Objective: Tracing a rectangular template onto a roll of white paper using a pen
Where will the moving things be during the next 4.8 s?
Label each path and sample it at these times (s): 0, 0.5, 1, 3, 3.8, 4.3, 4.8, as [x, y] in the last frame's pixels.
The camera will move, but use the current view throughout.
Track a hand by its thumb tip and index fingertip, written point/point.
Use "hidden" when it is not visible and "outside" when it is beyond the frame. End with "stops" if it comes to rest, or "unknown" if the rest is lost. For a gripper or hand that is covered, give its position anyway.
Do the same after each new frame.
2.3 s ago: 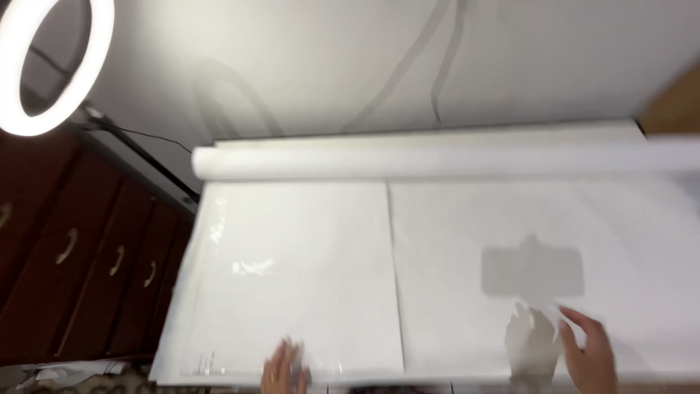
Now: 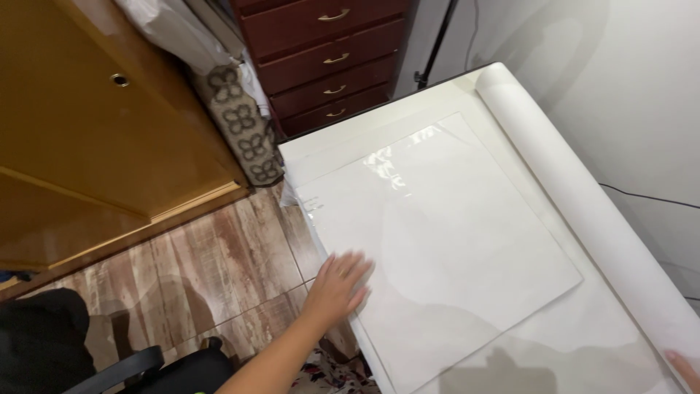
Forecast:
glossy rectangular template: [437, 250] [446, 224] [439, 227] hidden [417, 198] [431, 202] [432, 210]
blue pencil: hidden hidden hidden outside [436, 303] [468, 353] [460, 343]
roll of white paper: [591, 213] [565, 168] [563, 180] [561, 156] stops
left hand: [365, 290]/[369, 264] [376, 241]/[373, 208] [360, 221]/[361, 183] unknown

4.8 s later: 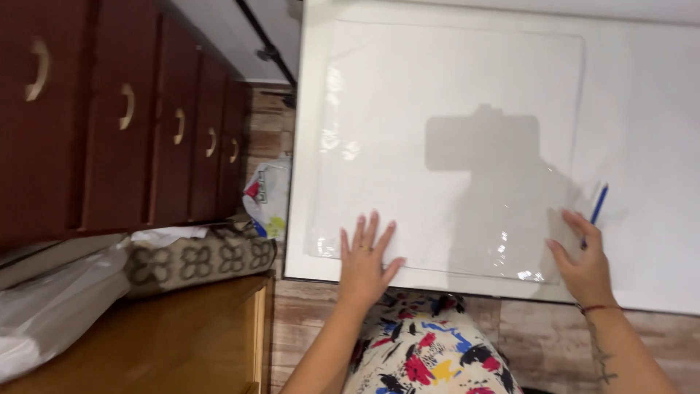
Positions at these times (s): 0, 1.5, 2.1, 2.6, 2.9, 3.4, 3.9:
glossy rectangular template: [446, 151] [445, 147] [446, 148] [439, 147] [432, 144] [433, 146] [444, 143]
blue pencil: [596, 210] [596, 209] [596, 209] [596, 206] [581, 217] [578, 210] [425, 232]
left hand: [404, 258]/[393, 221] [396, 250]/[369, 208] [397, 248]/[370, 208] [395, 250]/[372, 209] [396, 249]/[371, 206] [339, 231]/[351, 211] [332, 235]/[348, 208]
right hand: [551, 242]/[569, 215] [546, 237]/[570, 213] [546, 237]/[569, 211] [547, 237]/[562, 226] [537, 261]/[553, 249] [538, 262]/[553, 241] [442, 230]/[429, 225]

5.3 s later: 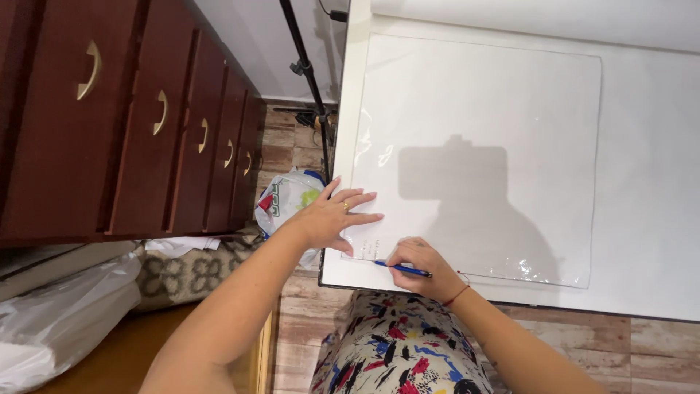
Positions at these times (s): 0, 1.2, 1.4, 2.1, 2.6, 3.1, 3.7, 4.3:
blue pencil: [402, 268] [536, 288] [542, 289] [618, 302] [630, 300] [634, 204] [603, 228] [605, 318]
left hand: [351, 257]/[379, 218] [499, 244]/[512, 222] [553, 235]/[566, 215] [565, 261]/[559, 213] [565, 262]/[566, 213] [565, 264]/[578, 204] [554, 249]/[580, 201] [547, 252]/[573, 201]
right hand: [388, 269]/[390, 266] [515, 290]/[518, 283] [523, 290]/[528, 289] [597, 299]/[602, 296] [609, 296]/[615, 294] [622, 200]/[622, 192] [592, 225]/[598, 217] [595, 312]/[598, 309]

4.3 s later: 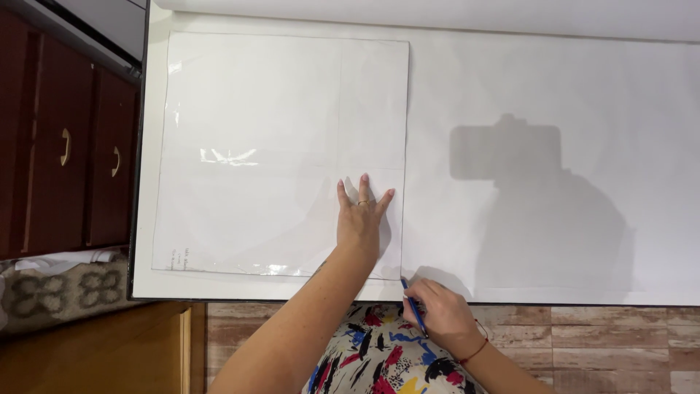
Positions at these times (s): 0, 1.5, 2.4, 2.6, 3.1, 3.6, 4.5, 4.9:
blue pencil: [415, 306] [441, 132] [421, 76] [421, 109] [421, 129] [420, 137] [425, 183] [424, 224]
left hand: [369, 244]/[391, 191] [407, 131]/[405, 55] [407, 130]/[405, 56] [408, 130]/[406, 55] [401, 138]/[405, 56] stops
right hand: [408, 301]/[408, 298] [433, 130]/[421, 124] [412, 73]/[415, 66] [409, 106]/[413, 100] [413, 128]/[415, 120] [412, 135]/[416, 127] [405, 199]/[404, 178] [396, 249]/[410, 236]

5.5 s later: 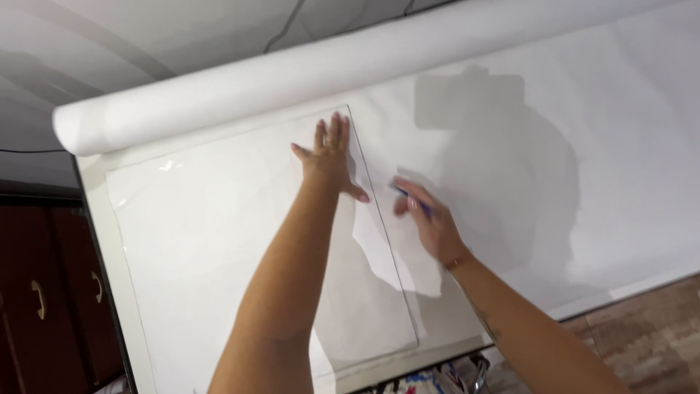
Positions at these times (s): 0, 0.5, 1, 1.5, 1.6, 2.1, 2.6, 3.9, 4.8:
blue pencil: [412, 199] [369, 119] [380, 175] [422, 230] [388, 179] [363, 176] [362, 180] [300, 111] [277, 128]
left hand: [366, 204]/[346, 120] [365, 205]/[347, 121] [365, 206]/[346, 121] [367, 203]/[343, 117] [363, 201]/[345, 119] [354, 179]/[346, 123] [282, 166]/[262, 139] [278, 170]/[261, 141] [276, 168]/[260, 140]
right hand: [407, 203]/[396, 187] [364, 121]/[361, 111] [373, 178]/[370, 166] [412, 235]/[399, 229] [388, 189]/[377, 181] [354, 187]/[357, 184] [353, 184]/[356, 179] [308, 104]/[306, 104] [288, 127]/[289, 120]

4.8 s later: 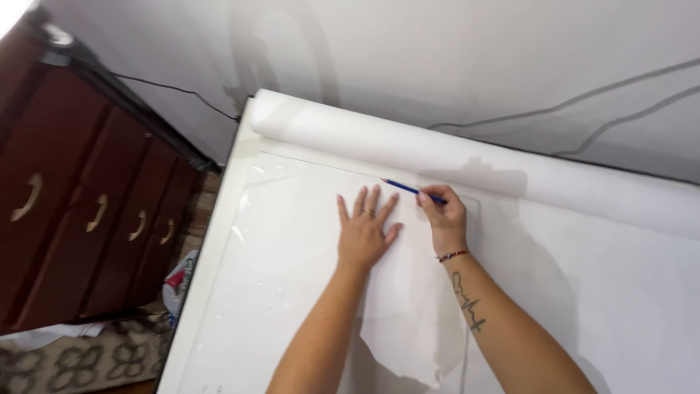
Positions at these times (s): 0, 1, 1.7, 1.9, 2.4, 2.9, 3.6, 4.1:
glossy rectangular template: [345, 293] [345, 293] [345, 293] [345, 293] [345, 293] [379, 322] [598, 378] [601, 376]
blue pencil: [413, 192] [298, 158] [299, 157] [361, 172] [538, 254] [524, 357] outside outside
left hand: [400, 225]/[398, 195] [301, 186]/[276, 166] [301, 186]/[276, 164] [303, 187]/[276, 165] [294, 194]/[274, 169] [337, 250]/[324, 220] [440, 387]/[446, 357] outside/[470, 379]
right hand: [425, 197]/[427, 191] [309, 162]/[305, 156] [313, 158]/[308, 157] [378, 171]/[371, 170] [546, 260]/[545, 254] [503, 339]/[516, 351] [696, 373]/outside [694, 356]/outside

